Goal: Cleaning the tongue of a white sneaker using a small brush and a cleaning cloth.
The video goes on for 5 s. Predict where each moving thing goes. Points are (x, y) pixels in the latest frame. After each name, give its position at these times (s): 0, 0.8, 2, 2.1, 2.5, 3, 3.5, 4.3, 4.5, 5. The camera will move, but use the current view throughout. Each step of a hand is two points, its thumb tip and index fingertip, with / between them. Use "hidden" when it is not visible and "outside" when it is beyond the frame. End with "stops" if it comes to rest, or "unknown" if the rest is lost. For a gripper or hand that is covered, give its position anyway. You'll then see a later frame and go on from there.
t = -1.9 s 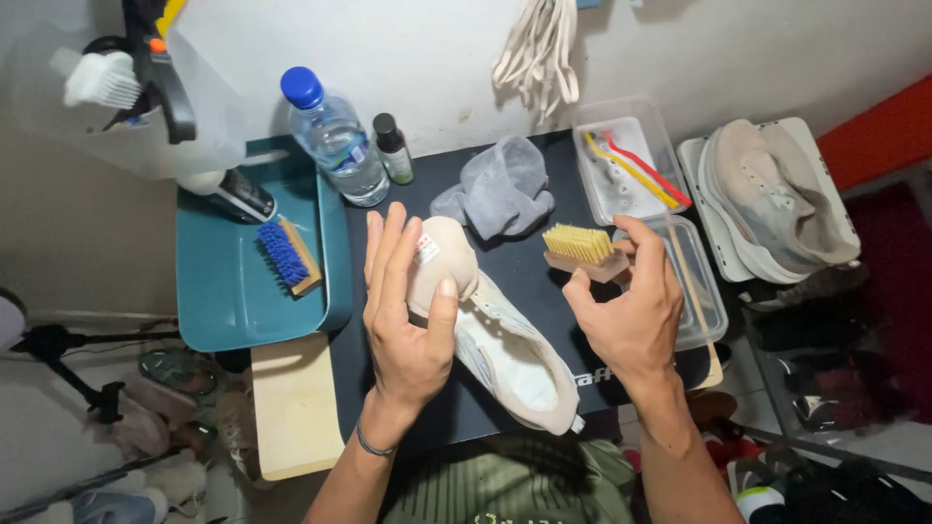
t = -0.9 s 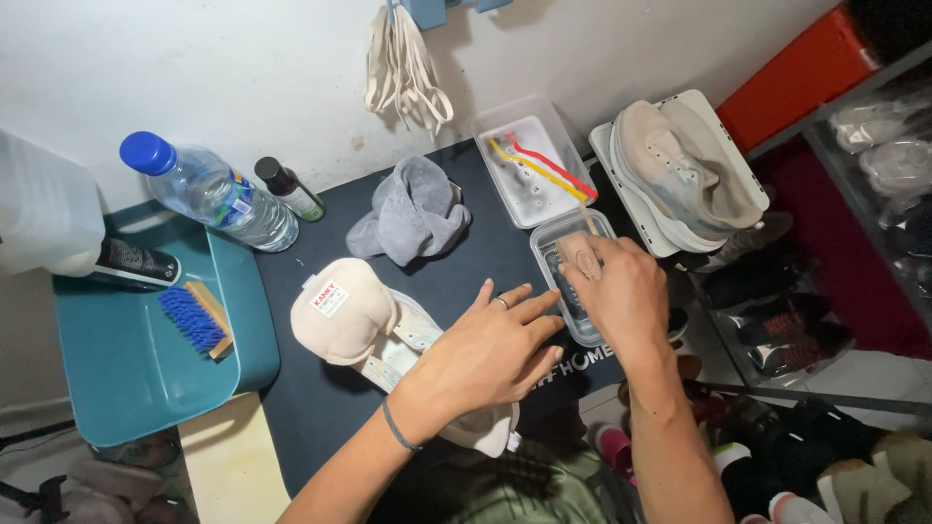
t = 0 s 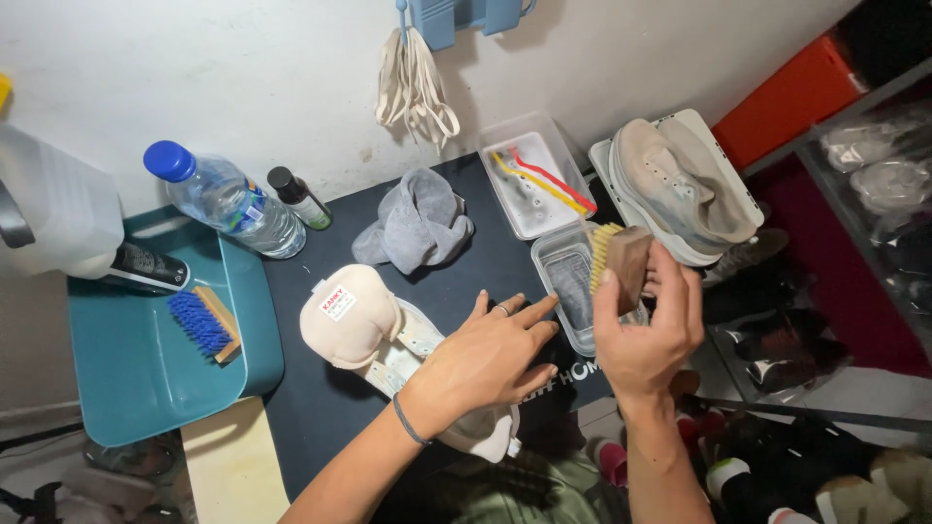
wooden brush with yellow bristles: (620, 266) (563, 263) (322, 334) (324, 322) (349, 308) (348, 320) (322, 355) (339, 337) (328, 348) (343, 343)
white sneaker with red-lettered tongue label: (408, 354) (408, 354) (398, 394) (396, 399) (400, 389) (406, 399) (407, 392) (411, 396) (411, 387) (407, 398)
left hand: (549, 371)/(551, 329) (305, 375)/(234, 320) (285, 329)/(332, 318) (285, 329)/(335, 319) (291, 331)/(341, 320) (291, 339)/(346, 308) (289, 341)/(344, 306) (292, 347)/(345, 306) stops
right hand: (614, 270)/(655, 245) (564, 287)/(583, 246) (315, 381)/(305, 347) (317, 369)/(310, 333) (341, 338)/(340, 306) (338, 359)/(344, 327) (326, 386)/(323, 348) (338, 370)/(337, 331) (329, 396)/(324, 359) (344, 380)/(343, 333)

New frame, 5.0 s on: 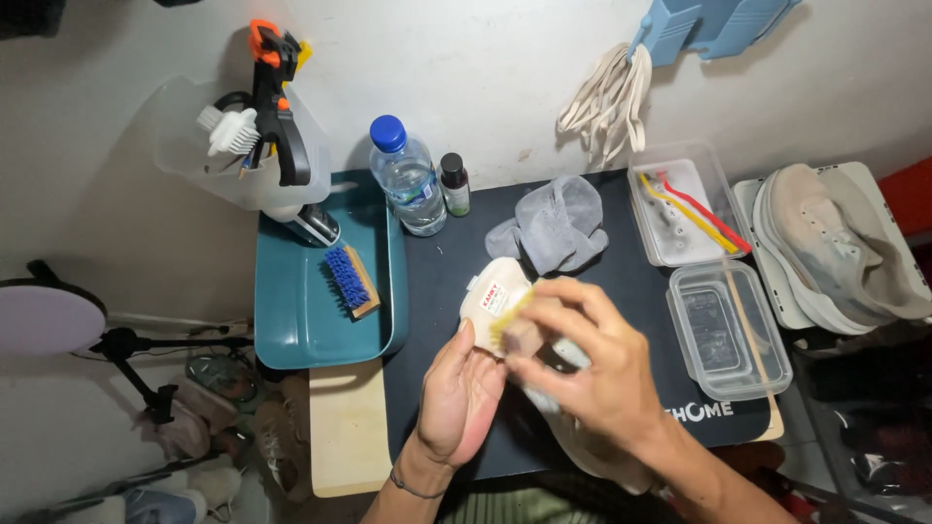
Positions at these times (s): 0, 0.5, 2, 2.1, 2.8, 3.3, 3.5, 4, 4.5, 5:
wooden brush with yellow bristles: (520, 322) (529, 307) (531, 316) (505, 333) (521, 309) (523, 315) (547, 279) (515, 300) (501, 315) (498, 317)
white sneaker with red-lettered tongue label: (545, 387) (543, 379) (546, 375) (544, 374) (543, 381) (546, 370) (541, 369) (543, 384) (533, 371) (533, 372)
left hand: (468, 320)/(508, 288) (470, 316)/(510, 284) (472, 294)/(499, 286) (477, 289)/(509, 282) (471, 296)/(503, 278) (468, 296)/(500, 276) (466, 296)/(495, 277) (466, 293)/(505, 275) (470, 285)/(505, 282) (466, 282)/(502, 280)
right hand: (513, 355)/(524, 312) (523, 328)/(536, 294) (522, 345)/(534, 297) (501, 386)/(505, 335) (516, 348)/(520, 308) (512, 357)/(521, 308) (529, 308)/(546, 270) (500, 350)/(511, 304) (483, 365)/(481, 329) (489, 364)/(480, 340)

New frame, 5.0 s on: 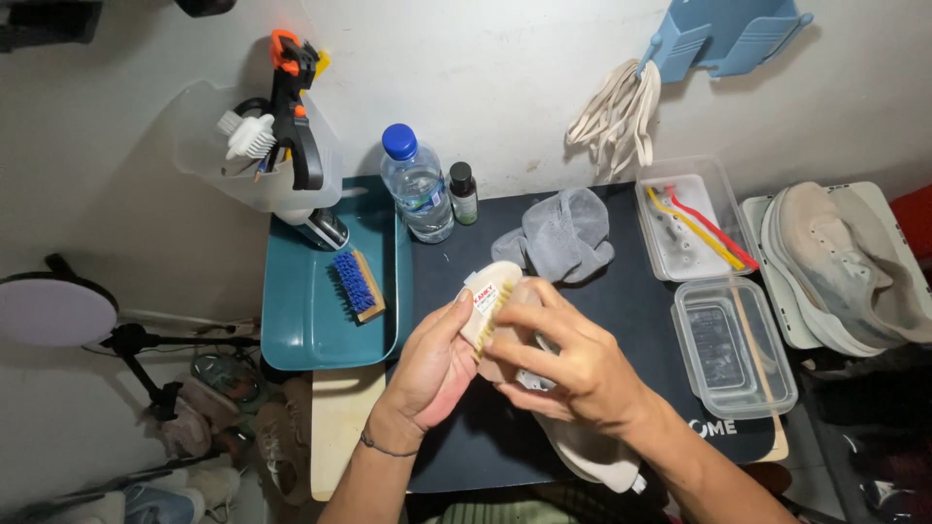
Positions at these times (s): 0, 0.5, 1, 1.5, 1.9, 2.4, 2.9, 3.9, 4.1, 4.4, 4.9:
wooden brush with yellow bristles: (502, 326) (502, 329) (504, 327) (516, 322) (511, 318) (517, 318) (515, 321) (521, 321) (519, 326) (534, 319) (545, 281)
white sneaker with red-lettered tongue label: (536, 381) (538, 382) (538, 380) (547, 375) (543, 381) (542, 374) (541, 375) (544, 377) (544, 381) (552, 369) (548, 369)
right hand: (492, 372)/(484, 348) (498, 384)/(494, 349) (491, 380)/(497, 332) (504, 366)/(509, 325) (499, 370)/(490, 346) (500, 369)/(502, 335) (501, 375)/(506, 334) (507, 369)/(500, 348) (506, 379)/(504, 353) (525, 348)/(528, 327) (534, 298)/(546, 264)

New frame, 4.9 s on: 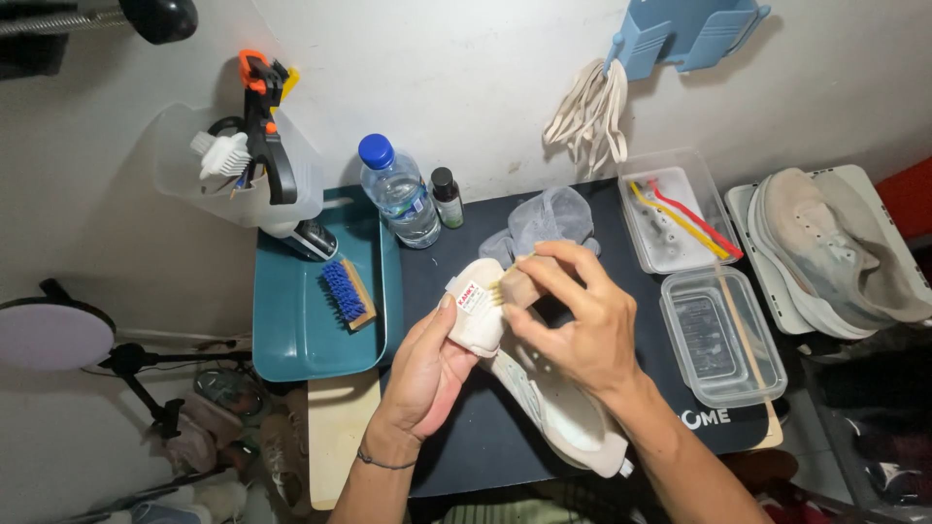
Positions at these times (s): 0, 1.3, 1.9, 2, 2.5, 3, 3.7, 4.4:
wooden brush with yellow bristles: (520, 284) (496, 341) (498, 326) (505, 313) (502, 305) (534, 281) (484, 332) (492, 325)
white sneaker with red-lettered tongue label: (530, 371) (536, 378) (530, 386) (529, 387) (526, 390) (529, 376) stops
left hand: (450, 299)/(487, 279) (445, 298)/(488, 285) (446, 303)/(482, 285) (444, 303)/(480, 282) (449, 303)/(485, 283) (444, 309)/(481, 291) (468, 285)/(483, 300) (472, 281)/(483, 301)
right hand: (511, 301)/(520, 267) (483, 381)/(489, 338) (485, 361)/(498, 312) (490, 342)/(504, 307) (489, 332)/(495, 306) (524, 304)/(532, 270) (474, 382)/(465, 349) (479, 370)/(466, 342)

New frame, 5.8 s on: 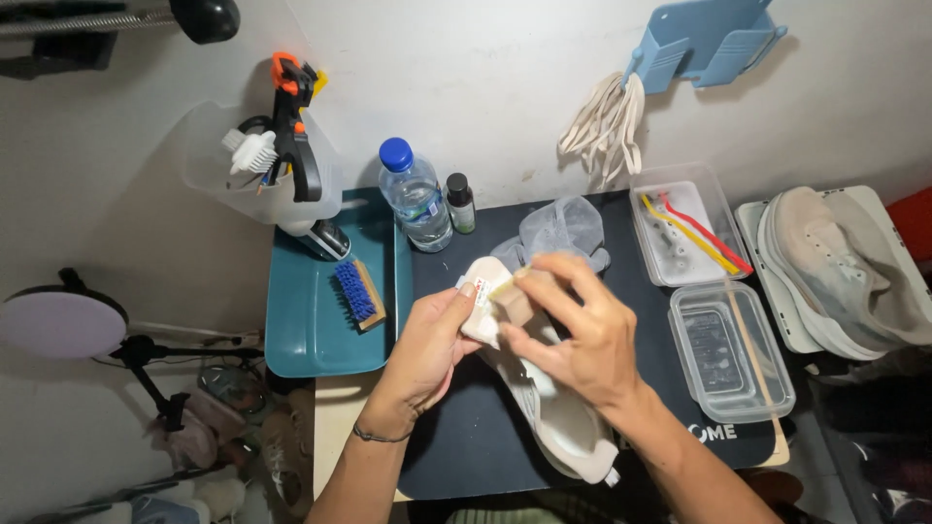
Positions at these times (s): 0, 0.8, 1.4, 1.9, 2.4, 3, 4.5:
wooden brush with yellow bristles: (515, 297) (504, 322) (533, 278) (528, 287) (529, 291) (512, 312) (523, 298)
left hand: (476, 284)/(500, 292) (471, 279)/(493, 286) (477, 279)/(497, 286) (479, 282)/(500, 291) (483, 280)/(505, 291) (483, 284)/(502, 288) (459, 303)/(475, 298)
right hand: (504, 320)/(518, 284) (490, 360)/(491, 326) (525, 292)/(534, 259) (516, 307)/(530, 275) (515, 311)/(526, 279) (491, 344)/(495, 319) (508, 323)/(515, 291)

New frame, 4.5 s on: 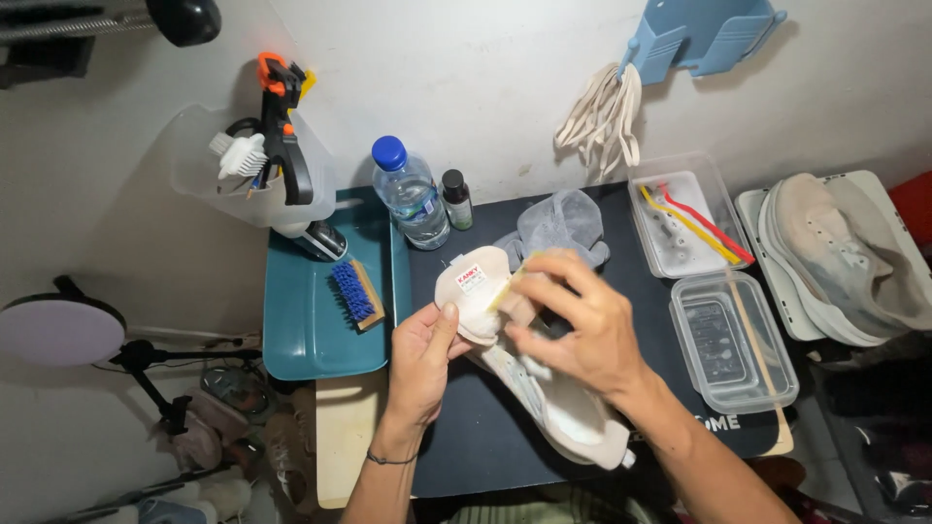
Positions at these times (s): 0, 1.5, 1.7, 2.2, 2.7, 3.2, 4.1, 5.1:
wooden brush with yellow bristles: (520, 294) (512, 296) (524, 293) (524, 297) (549, 289) (510, 314) (521, 286) (482, 333)
left hand: (456, 300)/(472, 295) (468, 296)/(490, 295) (474, 297)/(494, 294) (474, 295)/(494, 289) (467, 295)/(487, 289) (461, 293)/(474, 299) (464, 300)/(472, 303) (456, 300)/(489, 287)
right hand: (505, 320)/(512, 287) (494, 338)/(493, 310) (508, 316)/(514, 289) (509, 322)/(519, 290) (540, 313)/(550, 275) (495, 347)/(502, 304) (505, 311)/(518, 275) (477, 377)/(475, 336)

